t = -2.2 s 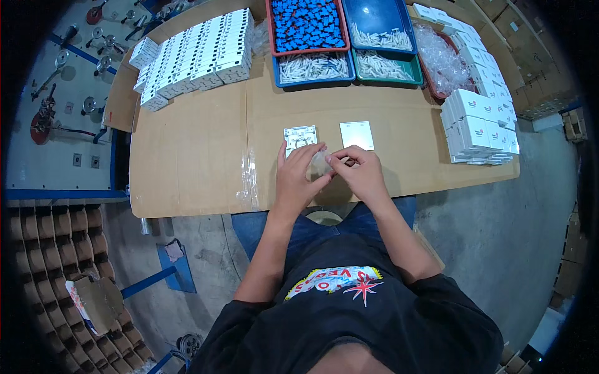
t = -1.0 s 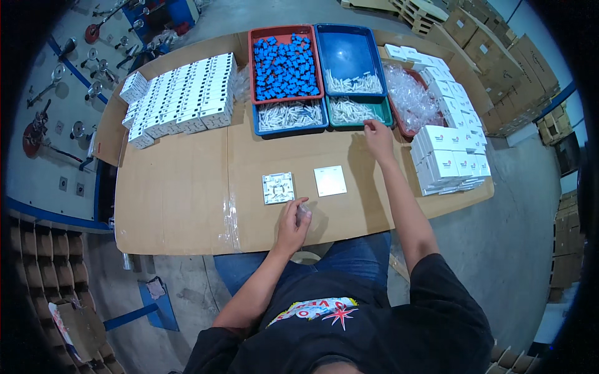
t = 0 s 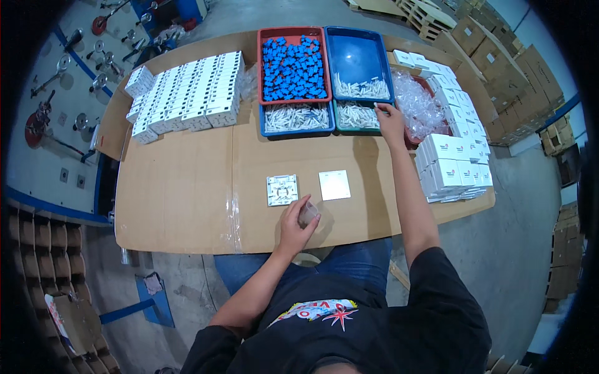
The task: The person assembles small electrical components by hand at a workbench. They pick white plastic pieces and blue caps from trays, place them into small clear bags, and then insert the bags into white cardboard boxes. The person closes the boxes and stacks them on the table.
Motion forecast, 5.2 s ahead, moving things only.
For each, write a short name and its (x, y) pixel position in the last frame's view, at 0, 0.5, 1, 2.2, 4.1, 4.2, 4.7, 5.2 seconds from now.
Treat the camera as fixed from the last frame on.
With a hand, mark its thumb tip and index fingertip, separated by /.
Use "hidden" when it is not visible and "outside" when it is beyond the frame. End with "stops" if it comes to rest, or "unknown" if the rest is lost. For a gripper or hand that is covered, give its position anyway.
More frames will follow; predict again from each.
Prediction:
small white plastic piece: (376, 106) (324, 203) (321, 202) hidden hidden hidden hidden hidden
right hand: (375, 109)/(377, 106) (331, 204)/(330, 199) (327, 203)/(327, 201) (314, 114)/(315, 113) (335, 177)/(333, 181) (339, 171)/(337, 173) (367, 96)/(367, 94) (360, 92)/(361, 91)

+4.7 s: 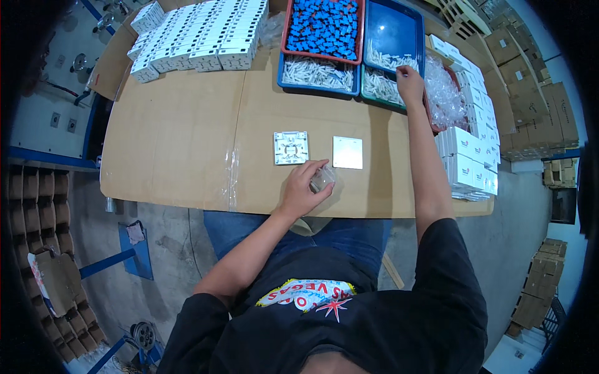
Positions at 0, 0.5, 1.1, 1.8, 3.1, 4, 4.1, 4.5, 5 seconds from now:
small clear zip bag: (322, 179) (323, 179) (321, 178) (322, 178) (320, 177) (320, 178) (322, 179) (320, 175) (308, 173)
small white plastic piece: hidden hidden (394, 56) (341, 167) hidden hidden hidden hidden hidden
small white plastic piece: hidden hidden hidden hidden (386, 84) (351, 163) (342, 168) (333, 168) hidden
left hand: (330, 185)/(325, 163) (330, 186)/(326, 163) (330, 185)/(326, 162) (328, 185)/(325, 161) (328, 182)/(324, 159) (330, 186)/(326, 162) (330, 185)/(326, 161) (327, 180)/(325, 157) (275, 151)/(335, 137)
right hand: (396, 70)/(396, 68) (387, 64)/(388, 63) (395, 55)/(397, 55) (343, 169)/(344, 165) (380, 80)/(381, 77) (351, 163)/(354, 158) (343, 169)/(346, 164) (338, 167)/(336, 169) (361, 161)/(353, 163)

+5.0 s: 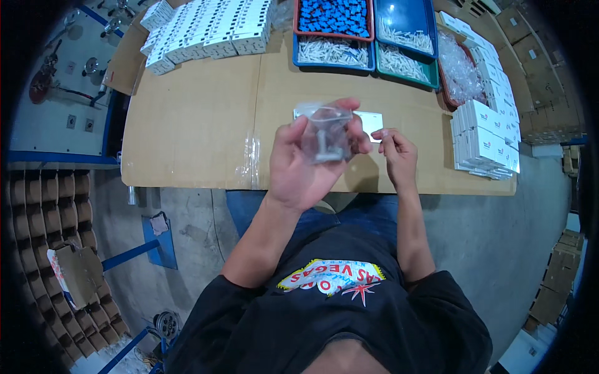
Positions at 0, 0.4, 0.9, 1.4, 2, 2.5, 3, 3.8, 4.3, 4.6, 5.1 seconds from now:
small clear zip bag: (326, 134) (324, 107) (341, 105) (338, 115) (355, 108) (357, 113) (356, 110) (351, 112) (358, 114) (352, 114) (343, 113)
left hand: (291, 113)/(351, 99) (302, 87)/(347, 68) (324, 110)/(332, 101) (337, 120)/(333, 106) (342, 126)/(335, 105) (342, 128)/(338, 112) (340, 123)/(339, 114) (340, 123)/(337, 110) (343, 127)/(341, 114) (345, 130)/(344, 117) (341, 124)/(340, 120)
right hand: (381, 132)/(373, 135) (355, 126)/(351, 106) (359, 125)/(359, 118) (361, 129)/(358, 118) (360, 128)/(356, 123) (358, 131)/(356, 123) (360, 126)/(350, 119) (356, 129)/(352, 121) (357, 130)/(356, 125) (360, 132)/(357, 123) (357, 140)/(350, 124)

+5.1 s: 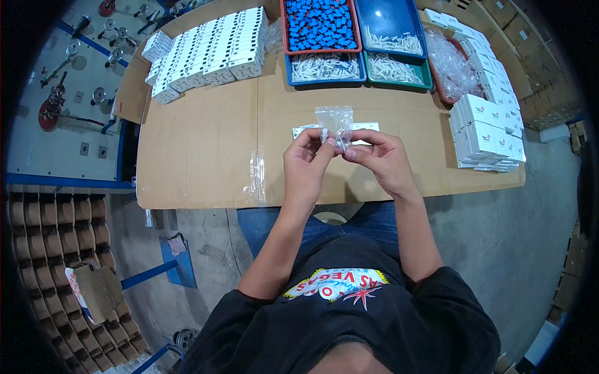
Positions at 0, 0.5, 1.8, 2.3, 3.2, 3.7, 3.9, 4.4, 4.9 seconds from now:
small clear zip bag: (335, 128) (335, 128) (345, 128) (344, 137) (358, 141) (354, 137) stops
left hand: (333, 138)/(333, 135) (334, 141)/(334, 136) (339, 143)/(338, 131) (343, 151)/(338, 134) (350, 154)/(346, 141) (343, 143)/(344, 134) (347, 147)/(342, 130) (340, 144)/(333, 131) (339, 146)/(333, 133)
right hand: (350, 152)/(343, 137) (350, 156)/(344, 138) (349, 150)/(352, 145) (346, 150)/(348, 136) (354, 146)/(352, 140) (358, 140)/(356, 138) (359, 137)/(358, 134) (357, 145)/(358, 141) (357, 144)/(359, 138)

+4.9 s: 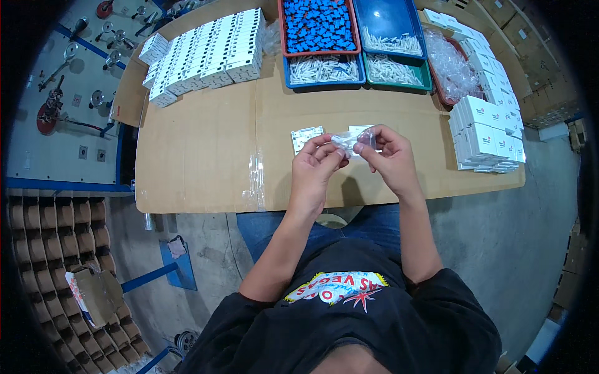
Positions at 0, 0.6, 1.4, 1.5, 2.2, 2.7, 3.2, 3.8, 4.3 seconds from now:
small clear zip bag: (353, 142) (344, 149) (348, 143) (349, 141) (321, 165) (327, 166) (315, 164) (325, 167) (326, 167)
left hand: (339, 151)/(332, 137) (346, 155)/(339, 134) (346, 150)/(344, 141) (348, 155)/(346, 144) (328, 164)/(327, 161) (320, 159)/(328, 161) (304, 156)/(323, 156) (323, 162)/(327, 162) (326, 163)/(327, 165)
right hand: (356, 148)/(358, 143) (362, 144)/(361, 131) (362, 136)/(361, 128) (363, 135)/(363, 126) (353, 131)/(350, 130) (345, 85)/(347, 85) (349, 86)/(349, 81) (339, 70)/(334, 64) (327, 76)/(320, 69)

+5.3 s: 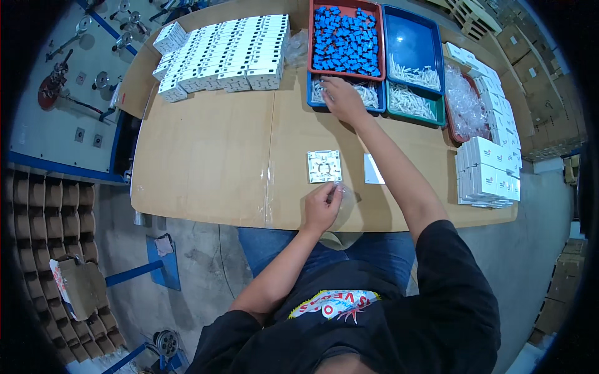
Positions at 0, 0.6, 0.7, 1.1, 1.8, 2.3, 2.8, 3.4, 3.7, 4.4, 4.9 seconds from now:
small clear zip bag: (340, 193) (341, 193) (341, 193) (341, 192) (339, 192) (341, 194) (340, 193) (341, 193) (341, 194) (342, 170) (352, 179)
thin translucent plastic tube: hidden hidden hidden hidden hidden hidden hidden hidden (333, 88) (376, 118) (375, 157)
left hand: (340, 188)/(338, 190) (341, 189)/(338, 191) (341, 189)/(339, 190) (341, 188)/(338, 190) (342, 189)/(337, 192) (343, 190)/(338, 193) (343, 190)/(338, 193) (342, 190)/(338, 193) (341, 190)/(337, 192) (333, 163)/(344, 160) (354, 173)/(354, 169)
right hand: (325, 93)/(325, 81) (343, 94)/(341, 86) (349, 90)/(349, 81) (322, 91)/(325, 86) (332, 99)/(327, 90) (337, 98)/(329, 83) (334, 94)/(327, 84) (331, 100)/(327, 96) (330, 91)/(329, 88) (380, 118)/(376, 113) (392, 156)/(390, 148)

